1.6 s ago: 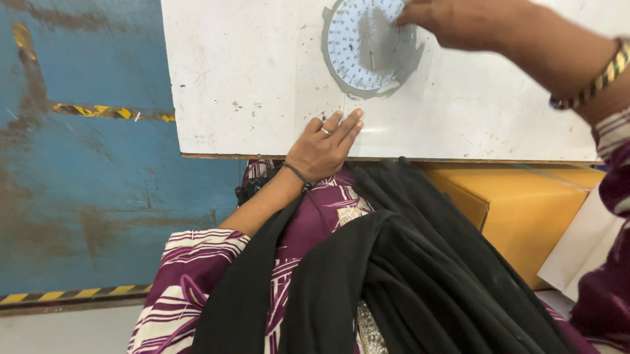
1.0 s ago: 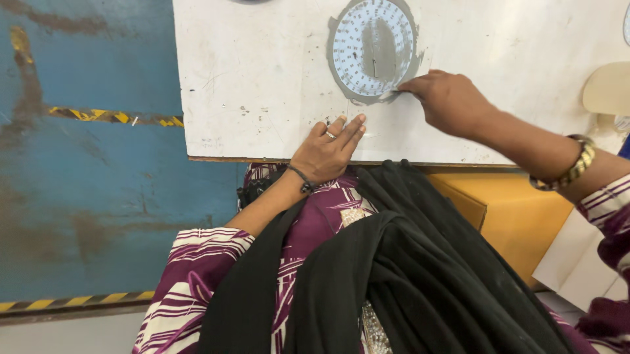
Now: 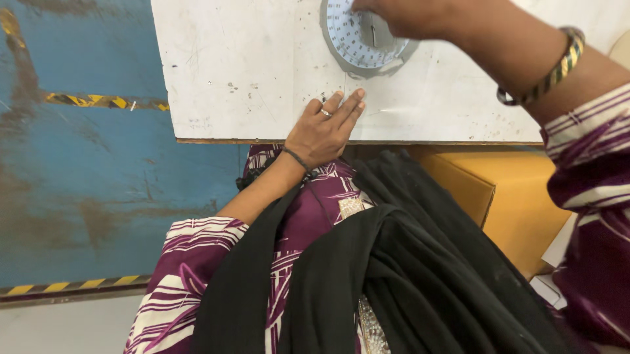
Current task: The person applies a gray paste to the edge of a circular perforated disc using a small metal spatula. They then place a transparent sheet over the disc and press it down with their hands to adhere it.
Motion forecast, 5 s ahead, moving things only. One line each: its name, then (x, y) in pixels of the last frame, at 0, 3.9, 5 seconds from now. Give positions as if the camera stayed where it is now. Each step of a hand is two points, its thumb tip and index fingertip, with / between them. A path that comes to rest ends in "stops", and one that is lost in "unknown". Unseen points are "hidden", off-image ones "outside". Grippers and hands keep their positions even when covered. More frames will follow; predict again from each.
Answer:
transparent sheet with gray paste ring: (366, 29) (366, 29) (391, 33)
left hand: (344, 123)/(359, 101) (343, 124)/(358, 103) (388, 99)/(407, 83)

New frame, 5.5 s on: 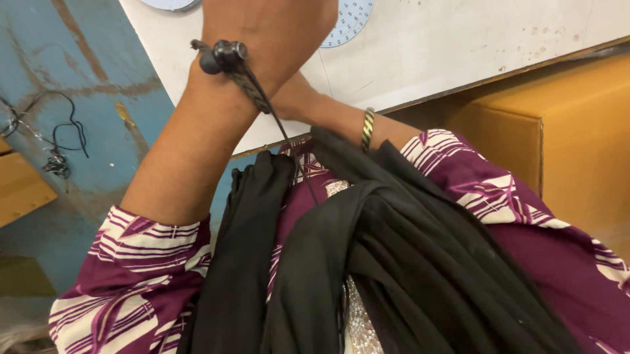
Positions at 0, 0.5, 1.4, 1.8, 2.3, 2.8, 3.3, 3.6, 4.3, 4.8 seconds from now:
transparent sheet with gray paste ring: hidden hidden outside outside outside outside (352, 11) (351, 10) (351, 1) outside
pale blue perforated disc: (345, 15) outside outside outside outside hidden hidden hidden hidden hidden
pale blue perforated disc: (169, 3) (169, 3) outside outside (289, 33) (370, 26) (350, 16) (348, 16) (346, 3) outside
right hand: (240, 88)/(233, 66) (332, 35)/outside (243, 51)/outside (230, 31)/outside (339, 57)/(328, 42) (395, 52)/(404, 24) (384, 37)/(394, 5) (379, 41)/outside (396, 11)/outside (400, 3)/outside

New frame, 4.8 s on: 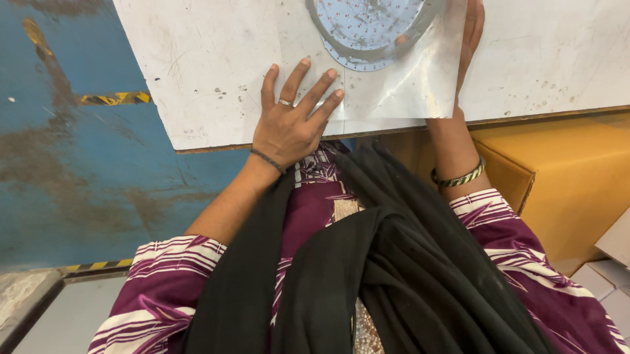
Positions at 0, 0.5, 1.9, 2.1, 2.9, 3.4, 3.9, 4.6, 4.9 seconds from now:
transparent sheet with gray paste ring: (372, 24) (371, 22) (372, 13) (373, 13) (370, 14) (371, 14) (374, 14) (378, 15) outside
left hand: (324, 110)/(339, 92) (325, 110)/(339, 92) (326, 111)/(339, 92) (327, 111)/(339, 92) (326, 110)/(337, 92) (326, 111)/(338, 94) (328, 111)/(338, 95) (329, 110)/(341, 92) (321, 67)/(339, 35)
right hand: (416, 35)/outside (424, 30)/outside (405, 33)/outside (400, 33)/outside (411, 35)/outside (408, 40)/outside (404, 38)/(432, 3) (402, 40)/(438, 2) (399, 40)/(428, 8)

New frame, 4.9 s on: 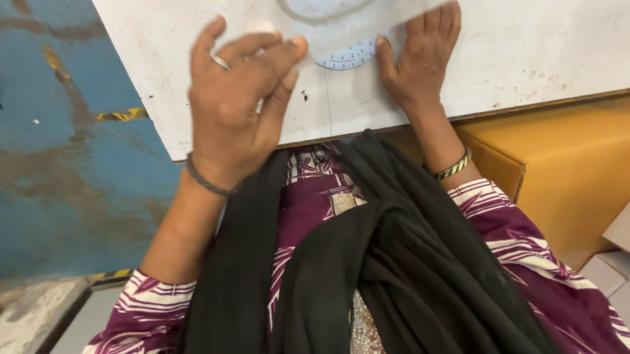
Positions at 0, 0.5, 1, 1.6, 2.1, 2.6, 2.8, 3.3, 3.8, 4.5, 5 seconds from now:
transparent sheet with gray paste ring: (340, 10) (355, 26) (348, 26) (343, 18) (344, 17) (344, 15) (345, 15) (345, 2) (345, 2) (344, 5) (344, 7)
pale blue perforated disc: (343, 29) (343, 27) (345, 17) (343, 13) (342, 12) (342, 12) (342, 10) outside stops
left hand: (287, 78)/(299, 47) (292, 73)/(308, 44) (307, 116)/(318, 97) stops
right hand: (379, 43)/(404, 9) (384, 40)/(407, 19) (392, 37)/outside (377, 28)/outside (384, 24)/outside (393, 21)/outside (390, 20)/outside (387, 15)/outside (397, 14)/outside (405, 13)/outside (395, 12)/outside

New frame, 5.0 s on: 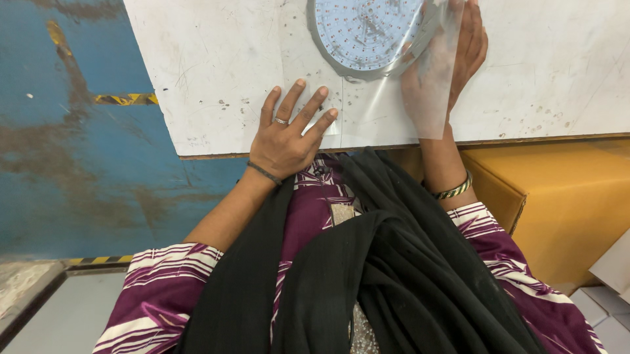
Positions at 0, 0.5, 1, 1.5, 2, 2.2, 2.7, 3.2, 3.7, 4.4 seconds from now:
right hand: (416, 39)/outside (414, 41)/outside (413, 46)/outside (394, 45)/(453, 1) (394, 44)/(452, 1) (400, 39)/outside (403, 38)/outside (404, 50)/(443, 6) (403, 46)/(430, 14) (402, 46)/(432, 12)

